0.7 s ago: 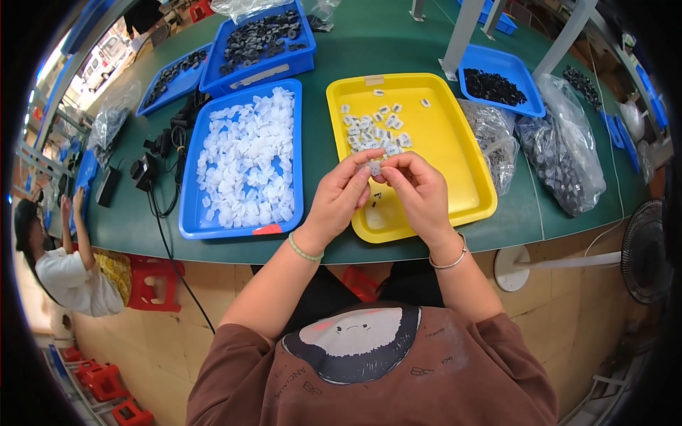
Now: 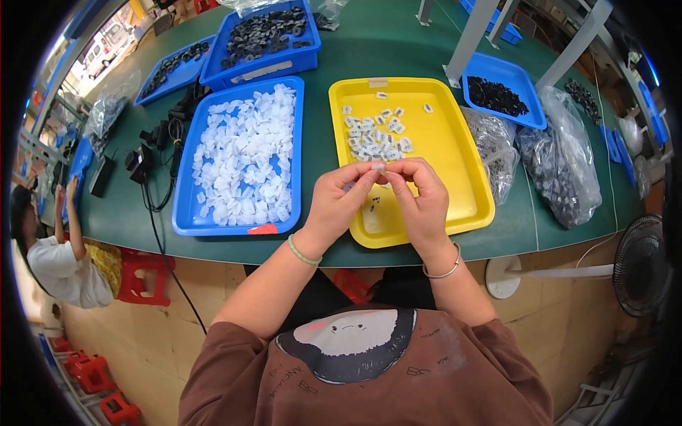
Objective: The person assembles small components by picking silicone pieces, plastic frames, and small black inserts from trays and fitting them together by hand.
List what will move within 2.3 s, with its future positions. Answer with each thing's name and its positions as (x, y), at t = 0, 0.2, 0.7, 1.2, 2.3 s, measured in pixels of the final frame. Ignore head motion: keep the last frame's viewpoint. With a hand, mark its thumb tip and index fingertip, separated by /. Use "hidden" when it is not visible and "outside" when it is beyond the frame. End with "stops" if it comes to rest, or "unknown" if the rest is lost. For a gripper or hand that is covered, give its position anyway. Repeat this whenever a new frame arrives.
small bunch of gray plastic parts: (348, 186) (349, 186) (351, 185) (356, 185) (357, 168)
left hand: (372, 174)/(382, 167) (371, 176)/(382, 172) (374, 180)/(380, 176) (377, 183)/(378, 179) (359, 170)/(364, 162)
right hand: (390, 174)/(390, 170) (388, 173)/(389, 169) (388, 171)/(389, 166) (391, 182)/(392, 177) (507, 184)/(508, 178)

